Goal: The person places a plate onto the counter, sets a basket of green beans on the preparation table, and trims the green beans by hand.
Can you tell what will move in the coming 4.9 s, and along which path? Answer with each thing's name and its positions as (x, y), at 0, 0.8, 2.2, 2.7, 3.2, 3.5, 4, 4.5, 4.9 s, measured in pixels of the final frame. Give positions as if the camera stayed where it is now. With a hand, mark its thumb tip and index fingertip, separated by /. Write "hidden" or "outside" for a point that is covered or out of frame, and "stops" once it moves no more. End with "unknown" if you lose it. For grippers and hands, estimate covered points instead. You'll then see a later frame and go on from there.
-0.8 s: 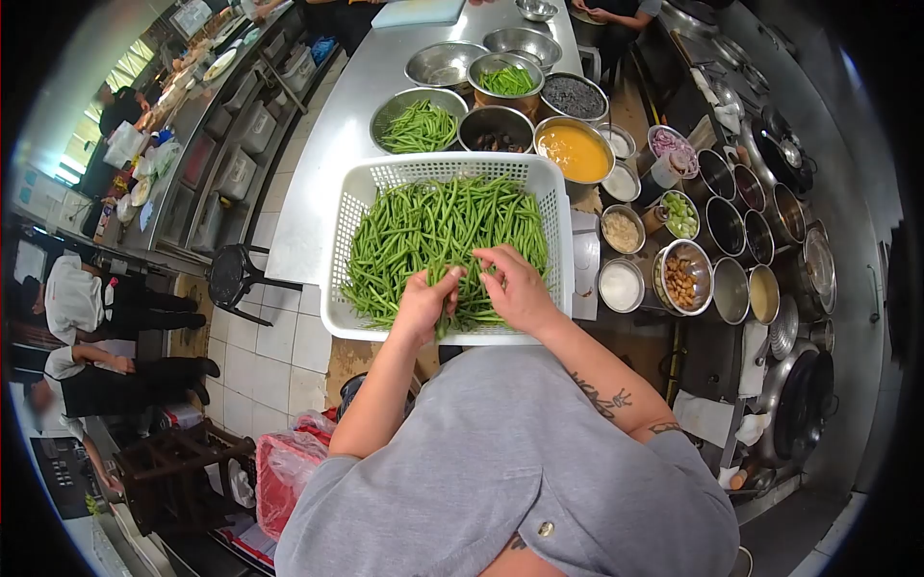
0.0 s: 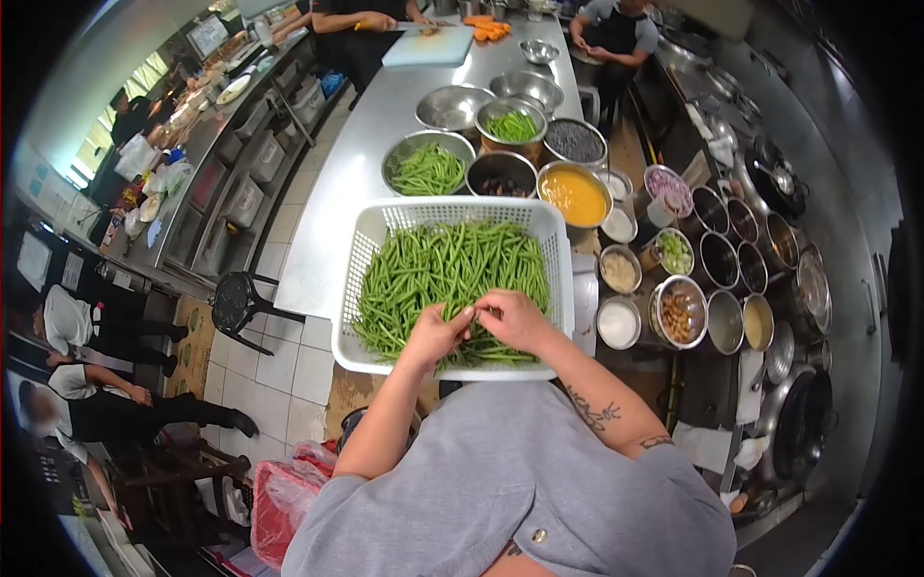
handful of green beans: (463, 325) (450, 318) (477, 318) (464, 319) (477, 323) (479, 322) (475, 326) (444, 330) (449, 333)
left hand: (473, 309)/(473, 318) (466, 300)/(466, 307) (473, 291)/(478, 293) (460, 291)/(466, 289) (493, 318)/(490, 327) (492, 324)/(489, 325) (490, 329)/(485, 328) (455, 302)/(450, 314) (462, 304)/(464, 310)
right hand: (482, 315)/(480, 308) (480, 276)/(480, 267) (491, 321)/(492, 318) (501, 319)/(502, 317) (495, 314)/(492, 306) (495, 313)/(494, 310) (491, 320)/(491, 318) (503, 329)/(500, 317) (508, 310)/(509, 302)

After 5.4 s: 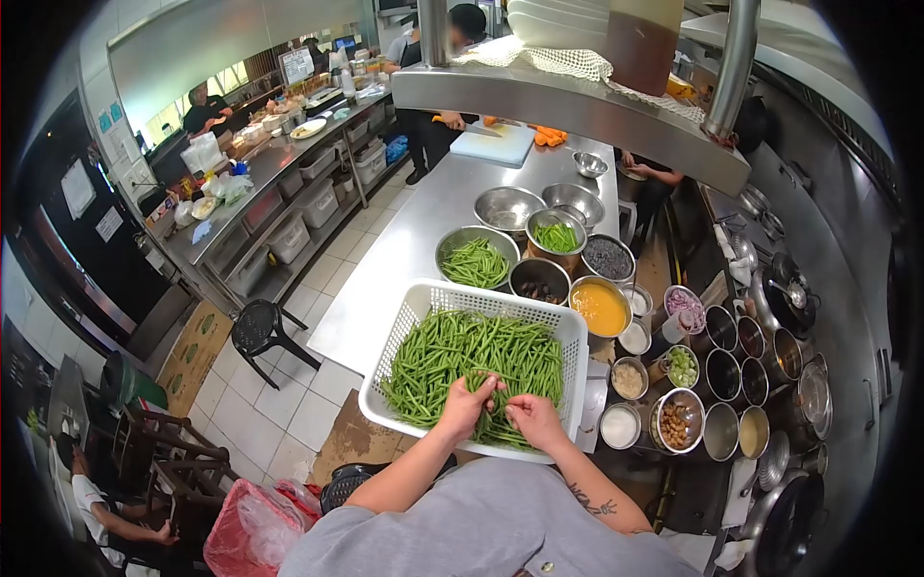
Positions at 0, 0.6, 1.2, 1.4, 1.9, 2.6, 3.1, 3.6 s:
handful of green beans: (488, 404) (486, 406) (506, 393) (503, 403) (479, 378) (484, 421) (491, 408) (494, 417)
left hand: (493, 379)/(496, 378) (483, 375)/(488, 375) (513, 397)/(510, 391) (515, 406)/(510, 402) (494, 369)/(490, 374) (499, 389)/(497, 401) (487, 373)/(495, 378) (496, 386)/(502, 392)
right hand: (509, 409)/(508, 407) (509, 409)/(505, 409) (525, 388)/(524, 379) (515, 402)/(514, 400) (506, 411)/(507, 406) (528, 382)/(532, 365) (516, 404)/(518, 398) (519, 403)/(520, 399)

